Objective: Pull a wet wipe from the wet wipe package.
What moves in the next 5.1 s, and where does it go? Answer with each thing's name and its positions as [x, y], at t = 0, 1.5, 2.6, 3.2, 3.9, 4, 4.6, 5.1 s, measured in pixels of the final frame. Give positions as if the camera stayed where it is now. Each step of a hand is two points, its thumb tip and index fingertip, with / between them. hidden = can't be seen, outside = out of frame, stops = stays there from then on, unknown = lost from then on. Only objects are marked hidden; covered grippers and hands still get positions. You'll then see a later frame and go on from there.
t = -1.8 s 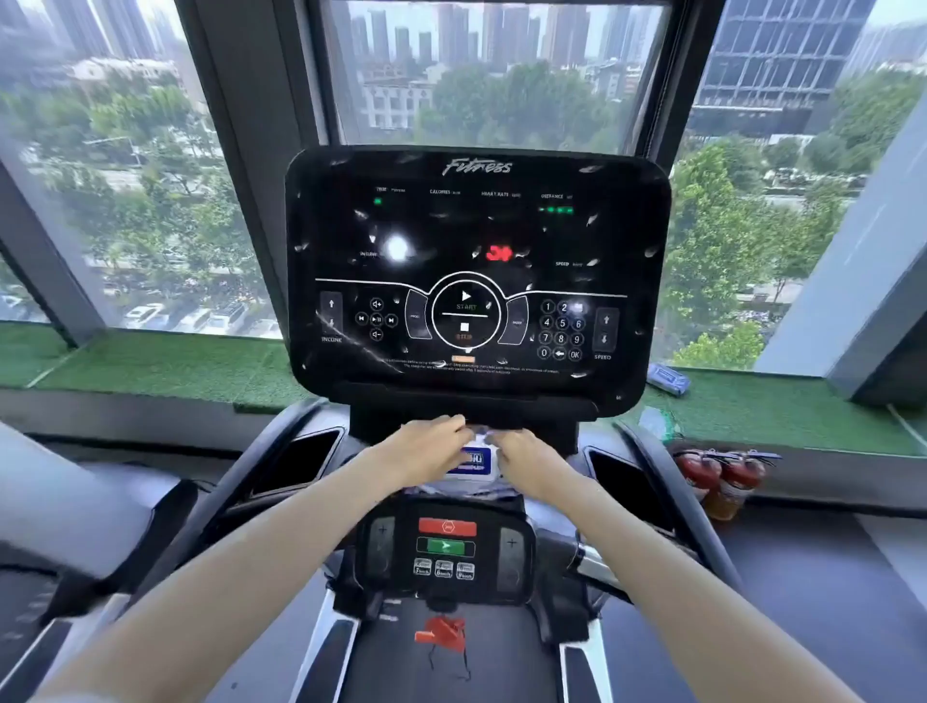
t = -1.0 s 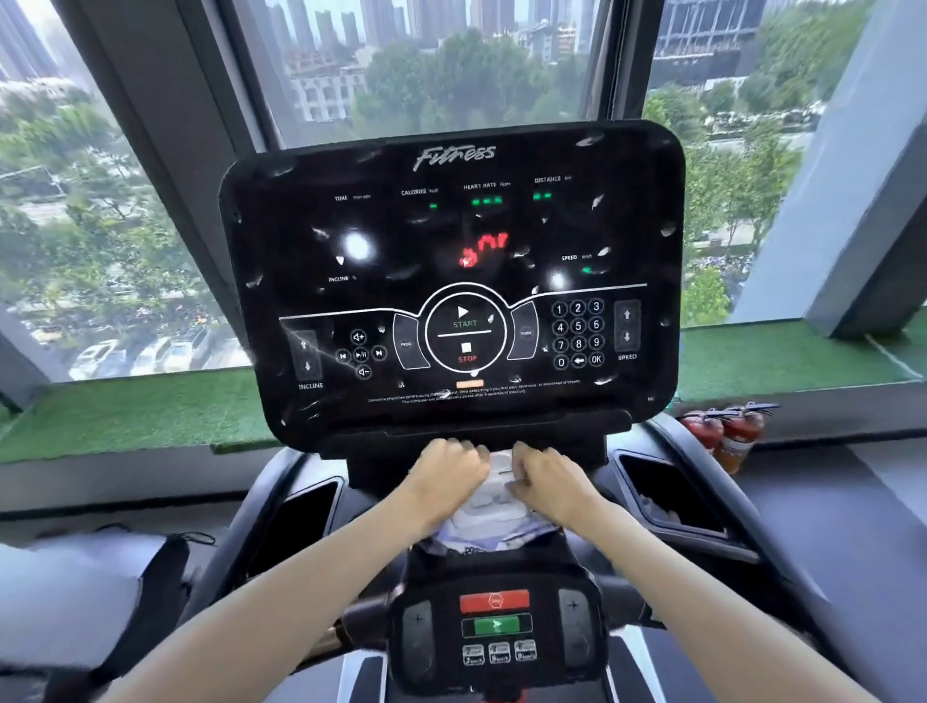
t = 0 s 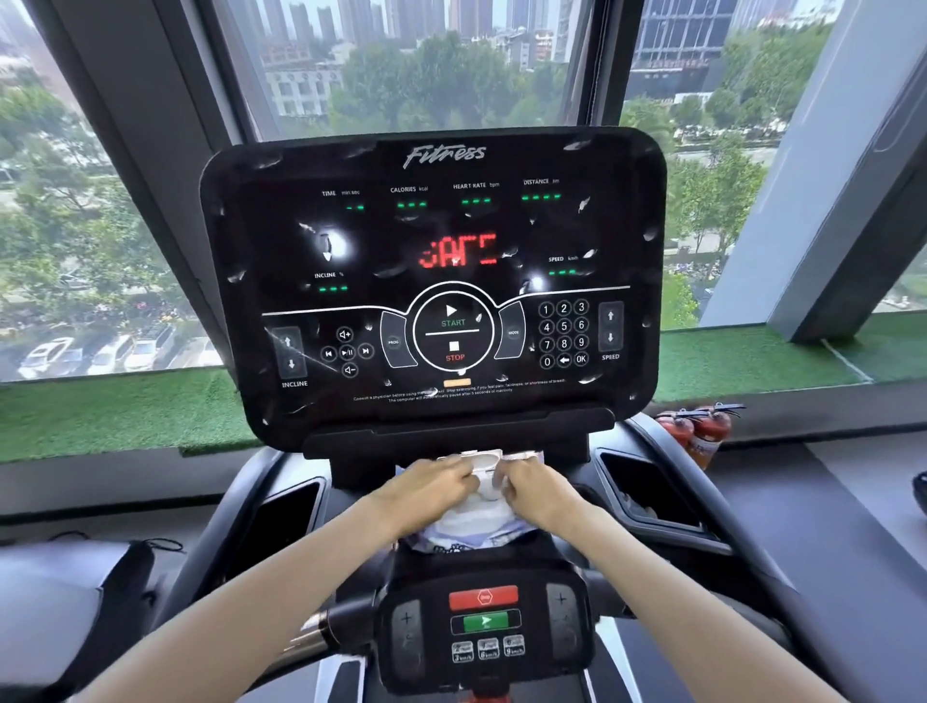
white wet wipe: hidden [453, 465] [563, 521] [566, 530] [549, 499] [539, 480] [495, 413] [483, 395]
left hand: [453, 485]/[462, 487] [466, 506]/[452, 508] [465, 485]/[476, 480] [450, 493]/[471, 499] [519, 512]/[523, 476] [523, 487]/[521, 449] [452, 381]/[458, 391] [432, 398]/[449, 380]
right hand: [509, 480]/[496, 480] [474, 471]/[472, 465] [516, 486]/[530, 501] [526, 502]/[526, 507] [530, 447]/[502, 441] [524, 427]/[494, 419] [513, 340]/[488, 326] [506, 327]/[485, 309]

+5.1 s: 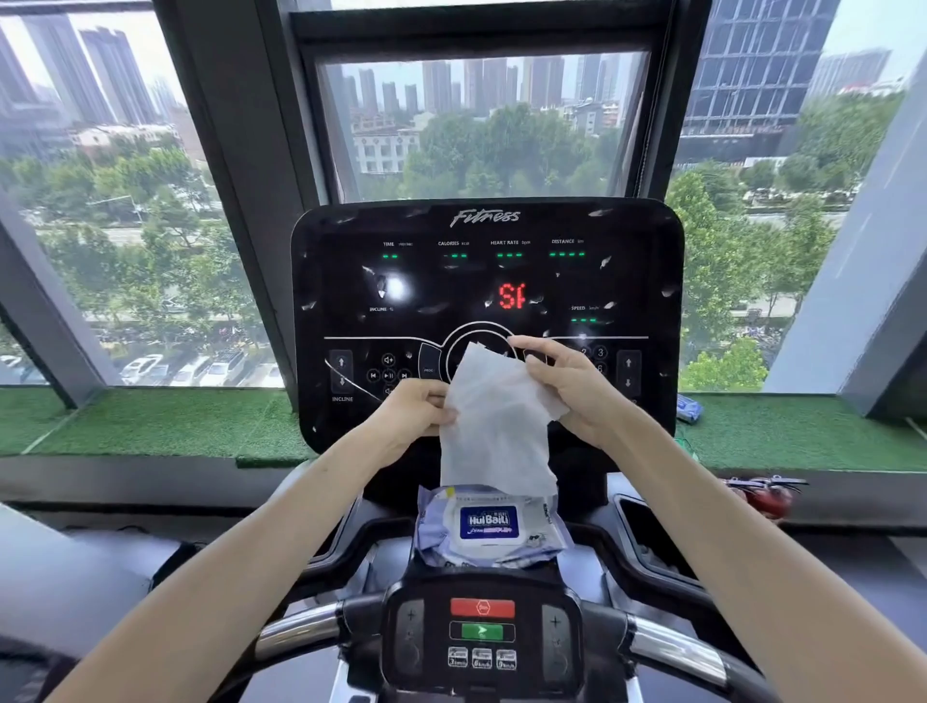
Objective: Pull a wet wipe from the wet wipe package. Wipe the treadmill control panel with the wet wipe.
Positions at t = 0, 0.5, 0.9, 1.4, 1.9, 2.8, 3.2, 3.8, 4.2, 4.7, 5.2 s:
white wet wipe: [498, 420] [467, 380] [459, 363] [484, 343] [492, 335] [535, 360] [525, 394] [425, 353] [351, 327] [356, 315] [320, 293]
left hand: [454, 420]/[470, 405] [450, 339]/[463, 345] [431, 318]/[448, 319] [448, 314]/[450, 297] [446, 312]/[449, 322] [528, 345]/[532, 326] [493, 386]/[507, 385] [396, 341]/[409, 342] [332, 301]/[343, 277] [342, 307]/[354, 300] [314, 305]/[325, 292]
right hand: [522, 362]/[505, 346] [558, 349]/[529, 364] [555, 330]/[492, 356] [522, 315]/[526, 299] [533, 293]/[531, 298] [559, 358]/[544, 336] [551, 386]/[534, 369] [456, 307]/[432, 330] [354, 305]/[366, 311] [369, 304]/[359, 311] [340, 267]/[334, 272]

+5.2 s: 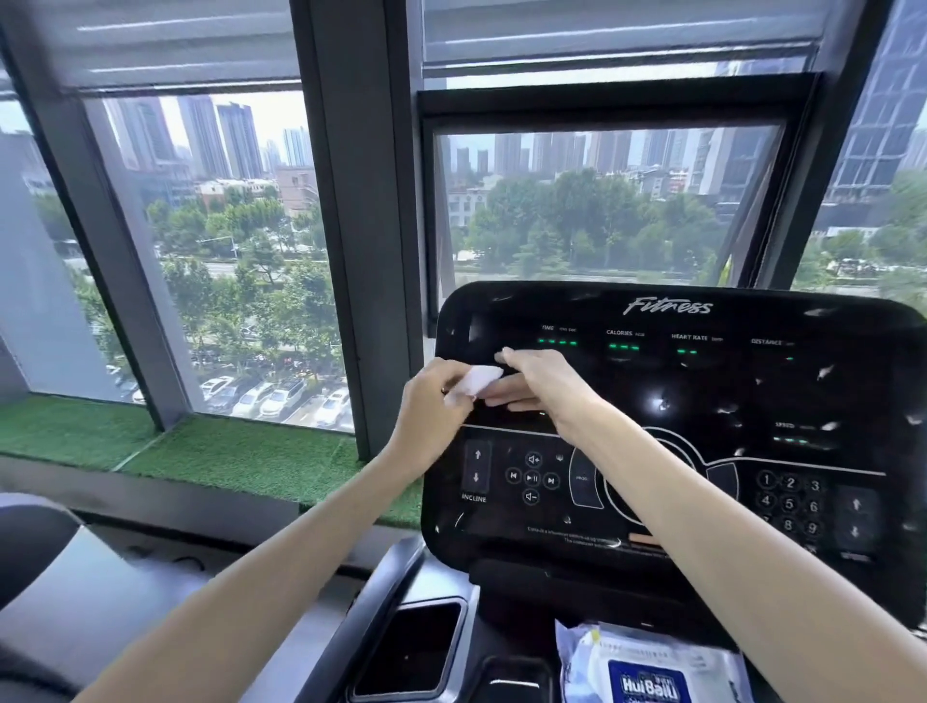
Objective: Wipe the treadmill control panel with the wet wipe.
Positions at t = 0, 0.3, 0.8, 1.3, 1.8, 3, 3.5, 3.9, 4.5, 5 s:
white wet wipe: [477, 380] [428, 264] [479, 327] [467, 345] [463, 389] [456, 448] [454, 429] [457, 491] [443, 439] [458, 523]
left hand: [467, 393]/[484, 380] [413, 277]/[424, 284] [466, 320]/[480, 317] [459, 342]/[468, 343] [441, 387]/[461, 392] [437, 442]/[453, 446] [439, 426]/[453, 426] [438, 483]/[460, 483] [425, 446]/[440, 440] [443, 531]/[457, 515]
right hand: [504, 354]/[491, 357] [495, 378]/[481, 343] [512, 409]/[495, 359] [515, 408]/[496, 357] [522, 402]/[495, 355] [514, 449]/[490, 405] [514, 449]/[488, 405] [515, 450]/[489, 408] [507, 460]/[481, 403] [491, 598]/[493, 542]

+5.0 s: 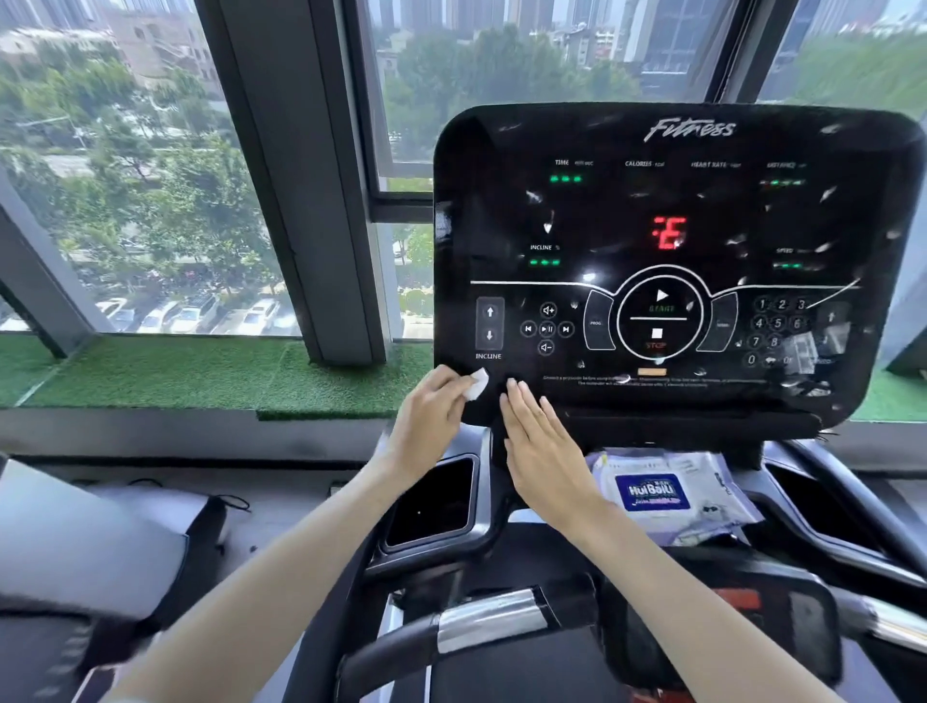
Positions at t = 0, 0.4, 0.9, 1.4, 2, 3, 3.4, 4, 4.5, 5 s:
white wet wipe: [475, 383] [457, 381] [493, 409] [465, 381] [456, 124] [568, 87] [607, 88] [523, 92] [648, 94] [636, 88]
left hand: [461, 393]/[473, 376] [446, 395]/[455, 385] [479, 420]/[494, 406] [451, 395]/[465, 373] [448, 138]/[461, 145] [562, 101]/[567, 124] [604, 91]/[609, 134] [519, 108]/[534, 126] [647, 96]/[643, 101] [645, 84]/[634, 114]
right hand: [516, 444]/[512, 396] [533, 452]/[521, 408] [534, 443]/[518, 410] [529, 430]/[512, 395] [619, 272]/[598, 202] [639, 237]/[618, 188] [630, 249]/[615, 190] [668, 231]/[643, 163] [701, 232]/[682, 166] [707, 236]/[680, 169]

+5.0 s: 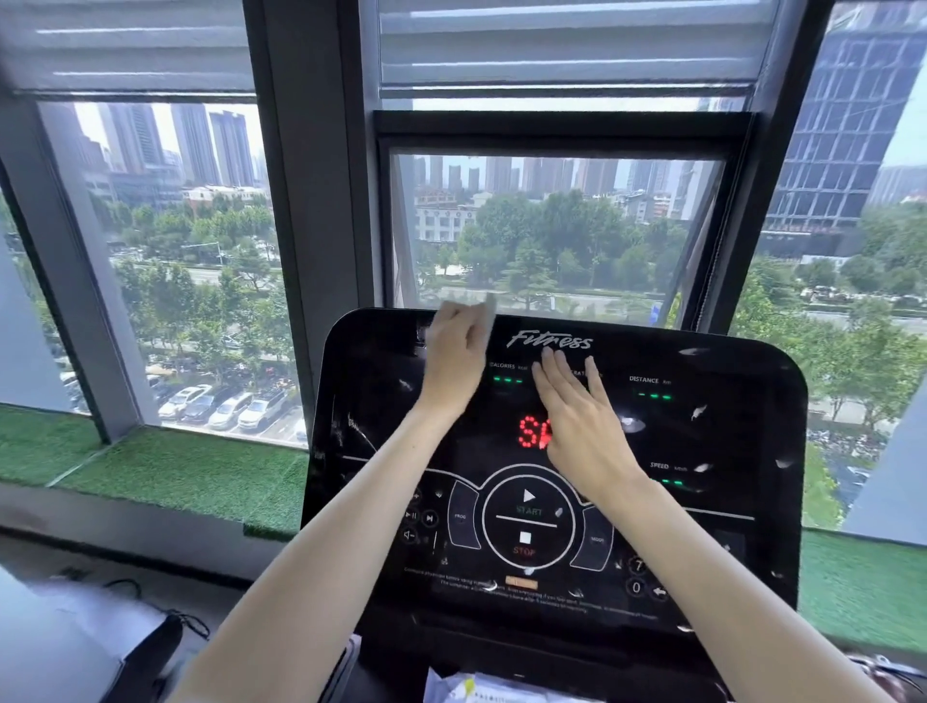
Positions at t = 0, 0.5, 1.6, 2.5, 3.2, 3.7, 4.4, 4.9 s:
white wet wipe: [488, 306] [467, 302] [550, 313] [631, 332] [665, 326] [592, 309] [644, 311] [671, 311]
left hand: [490, 305]/[494, 324] [465, 319]/[475, 320] [547, 332]/[552, 314] [623, 337]/[627, 333] [669, 327]/[663, 335] [592, 317]/[596, 313] [651, 311]/[644, 312] [679, 316]/[672, 319]
right hand: [575, 439]/[546, 371] [625, 428]/[601, 354] [655, 443]/[629, 373] [658, 436]/[628, 367] [748, 459]/[733, 376] [742, 480]/[725, 393] [748, 478]/[727, 391] [755, 474]/[724, 394]

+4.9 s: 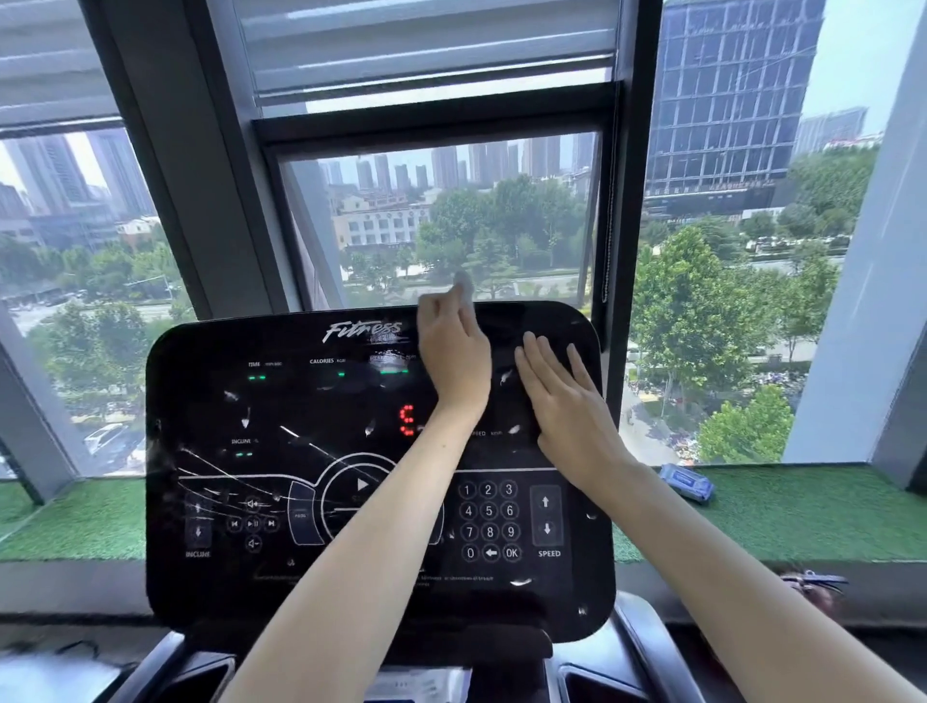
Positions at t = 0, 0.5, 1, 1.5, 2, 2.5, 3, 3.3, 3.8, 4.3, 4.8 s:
white wet wipe: [463, 286] [558, 298] [542, 294] [487, 336] [444, 341] [261, 314] [404, 300] [538, 311] [224, 332] [440, 299] [559, 296]
left hand: [465, 289]/[471, 293] [548, 301]/[551, 314] [538, 297]/[540, 294] [484, 339]/[488, 310] [462, 349]/[462, 357] [258, 319]/[256, 325] [399, 327]/[411, 303] [537, 308]/[542, 329] [217, 326]/[241, 345] [436, 302]/[445, 309] [561, 301]/[570, 295]
right hand: [564, 428]/[528, 356] [600, 418]/[573, 349] [602, 413]/[573, 346] [505, 338]/[499, 349] [446, 367]/[447, 366] [507, 413]/[488, 358] [570, 425]/[547, 357] [575, 425]/[558, 356] [470, 423]/[448, 360] [534, 424]/[516, 361] [618, 449]/[588, 380]

